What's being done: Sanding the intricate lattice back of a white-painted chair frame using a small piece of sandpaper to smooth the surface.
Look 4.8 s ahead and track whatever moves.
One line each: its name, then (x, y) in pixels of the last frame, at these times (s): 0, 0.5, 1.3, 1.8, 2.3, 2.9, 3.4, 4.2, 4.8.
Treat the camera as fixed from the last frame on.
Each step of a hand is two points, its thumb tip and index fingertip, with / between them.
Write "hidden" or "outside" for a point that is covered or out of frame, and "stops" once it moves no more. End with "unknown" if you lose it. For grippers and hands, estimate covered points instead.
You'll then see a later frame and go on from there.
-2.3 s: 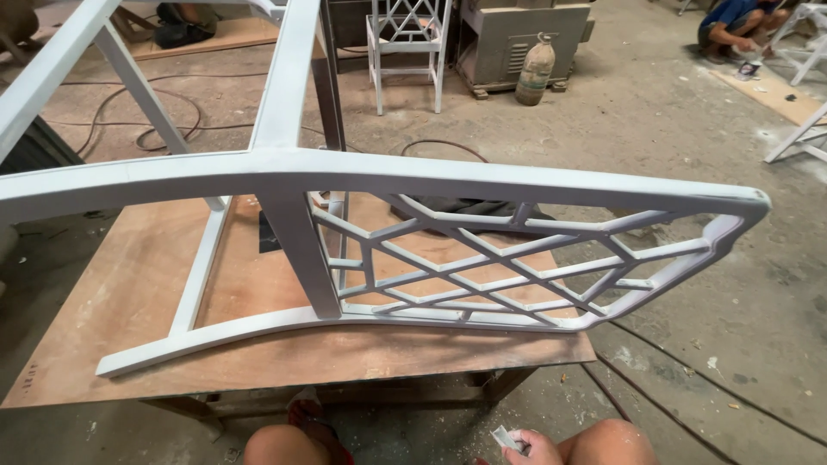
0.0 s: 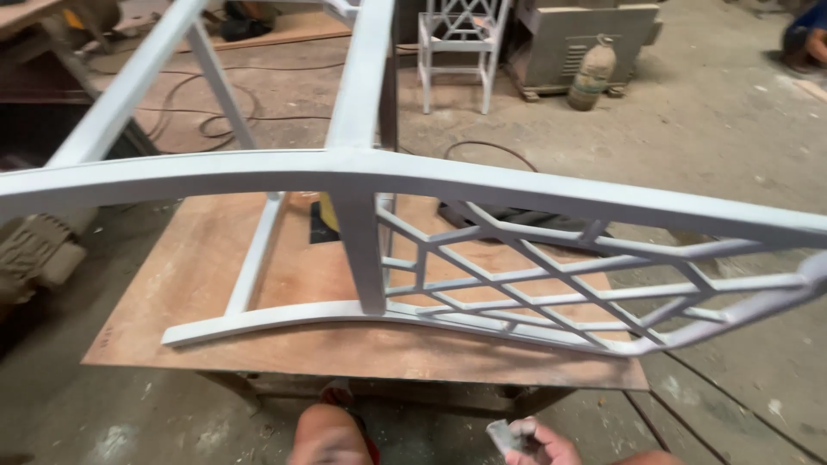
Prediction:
small folded grey sandpaper: (505, 437) (535, 409) (599, 351) (612, 305) (616, 338) (608, 322) (611, 310) (607, 324) (612, 346)

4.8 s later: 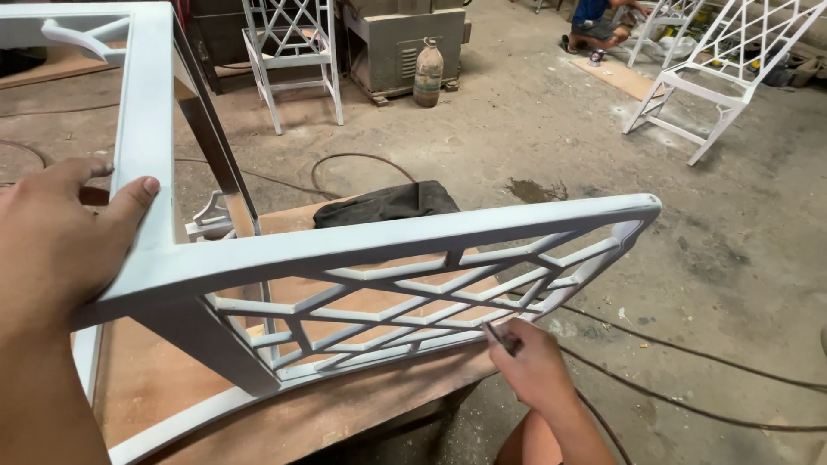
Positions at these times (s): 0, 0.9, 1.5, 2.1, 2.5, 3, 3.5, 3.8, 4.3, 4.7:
small folded grey sandpaper: (500, 338) (491, 304) (492, 305) (493, 309) (503, 336) (503, 347) (499, 311) (492, 313) (492, 303) (494, 312)
left hand: (148, 178)/(118, 175) (147, 178)/(114, 178) (148, 179)/(122, 184) (151, 181)/(123, 195) (153, 178)/(107, 178) (150, 181)/(100, 159) (144, 179)/(87, 159) stops
right hand: (491, 335)/(498, 347) (484, 306)/(486, 309) (483, 302)/(484, 312) (484, 302)/(491, 329) (489, 328)/(499, 339) (495, 353)/(487, 324) (489, 309)/(497, 318) (484, 306)/(486, 318) stops

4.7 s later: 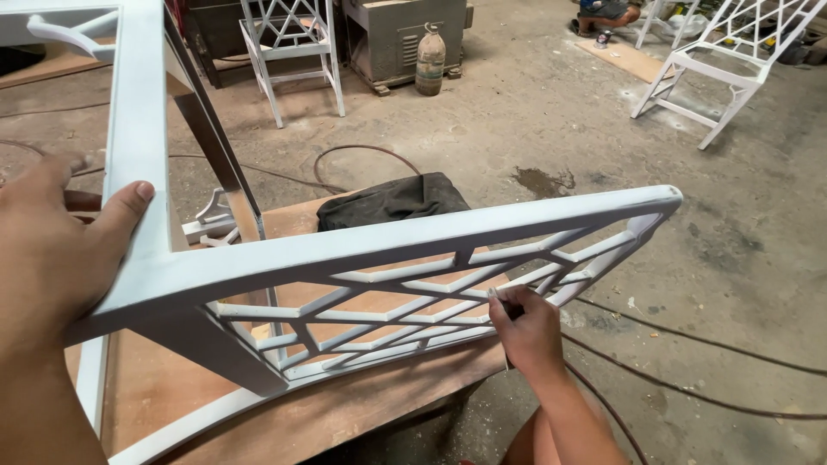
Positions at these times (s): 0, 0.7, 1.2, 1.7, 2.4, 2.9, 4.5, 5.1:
small folded grey sandpaper: (504, 307) (518, 322) (504, 307) (505, 298) (505, 300) (516, 334) (484, 443) (505, 404)
left hand: (141, 181)/(84, 157) (139, 181)/(79, 156) (140, 181)/(79, 156) (141, 180)/(80, 155) (143, 183)/(102, 167) (144, 181)/(103, 180) (479, 449)/(478, 439) (524, 422)/(502, 368)
right hand: (492, 298)/(493, 309) (504, 311)/(507, 320) (494, 295)/(499, 313) (493, 291)/(505, 306) (494, 292)/(515, 309) (500, 315)/(505, 325) (479, 447)/(480, 446) (523, 383)/(519, 368)

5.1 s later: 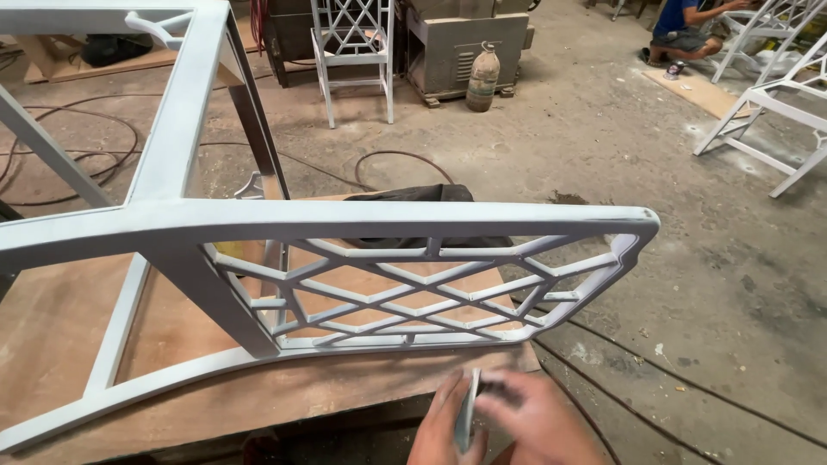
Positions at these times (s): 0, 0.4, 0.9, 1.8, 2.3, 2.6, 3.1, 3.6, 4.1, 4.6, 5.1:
small folded grey sandpaper: (467, 409) (497, 306) (498, 300) (519, 294) (543, 307) (533, 314) (512, 283) (507, 311) (530, 311) (524, 308) (451, 354)
left hand: (482, 430)/(471, 374) (516, 329)/(485, 284) (520, 321)/(486, 280) (536, 332)/(513, 279) (568, 325)/(540, 280) (535, 337)/(526, 278) (544, 313)/(532, 274) (494, 345)/(501, 281) (509, 347)/(524, 279) (495, 332)/(521, 277) (461, 357)/(477, 329)
right hand: (488, 392)/(488, 378) (652, 117)/(666, 106) (577, 173)/(579, 179) (579, 173)/(580, 177) (581, 172)/(580, 180) (579, 173)/(578, 180) (580, 173)/(578, 182) (581, 171)/(580, 183) (582, 169)/(579, 185) (584, 169)/(583, 185) (655, 173)/(668, 144)

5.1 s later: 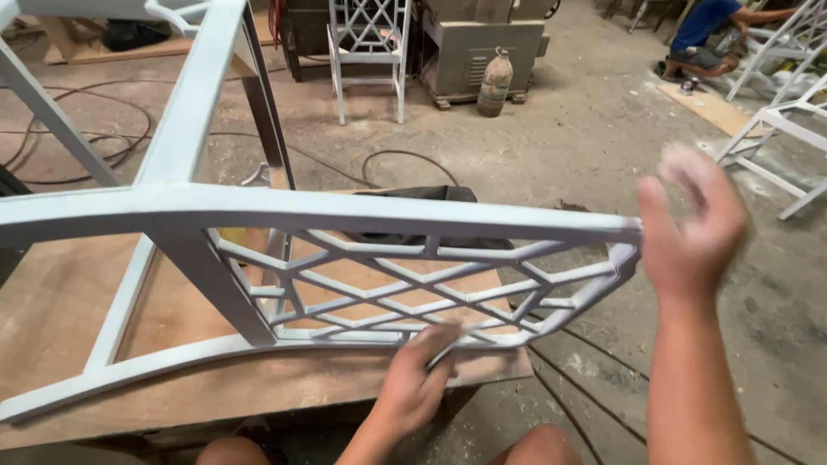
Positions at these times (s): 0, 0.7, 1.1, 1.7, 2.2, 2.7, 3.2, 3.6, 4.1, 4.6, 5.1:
small folded grey sandpaper: (443, 350) (397, 438) outside outside (470, 335) (444, 305) (435, 308) (434, 333) (433, 304) (445, 319) (436, 307)
left hand: (452, 354)/(470, 328) (373, 434)/(371, 432) (400, 459)/outside outside/(391, 431) (231, 250)/(193, 202) (154, 133)/(132, 160) (152, 133)/(141, 162) stops
right hand: (653, 182)/(668, 154) (406, 440)/(432, 436) unknown

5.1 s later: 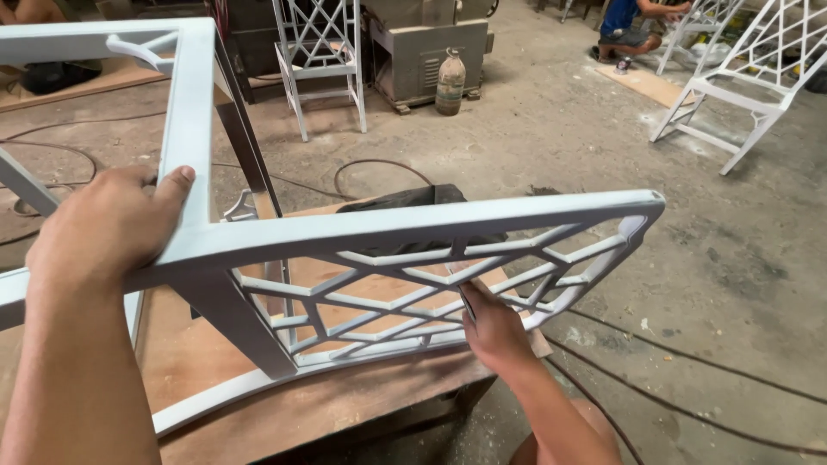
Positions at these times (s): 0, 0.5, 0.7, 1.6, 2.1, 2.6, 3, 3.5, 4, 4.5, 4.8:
small folded grey sandpaper: (465, 297) (465, 310) (467, 313) (453, 307) (449, 313) (466, 311) (481, 301) (449, 313) (469, 301) (465, 310) (471, 301)
left hand: (183, 166)/(160, 196) (180, 165)/(154, 192) (179, 165)/(153, 188) (178, 166)/(158, 187) (159, 173)/(167, 192) (167, 174)/(161, 196) stops
right hand: (466, 310)/(461, 281) (478, 329)/(463, 279) (482, 335)/(465, 284) (444, 318)/(462, 280) (438, 324)/(464, 281) (459, 324)/(464, 275) (479, 315)/(465, 277) (431, 325)/(465, 279) (443, 321)/(478, 291) (452, 334)/(474, 293) (452, 316)/(472, 274)

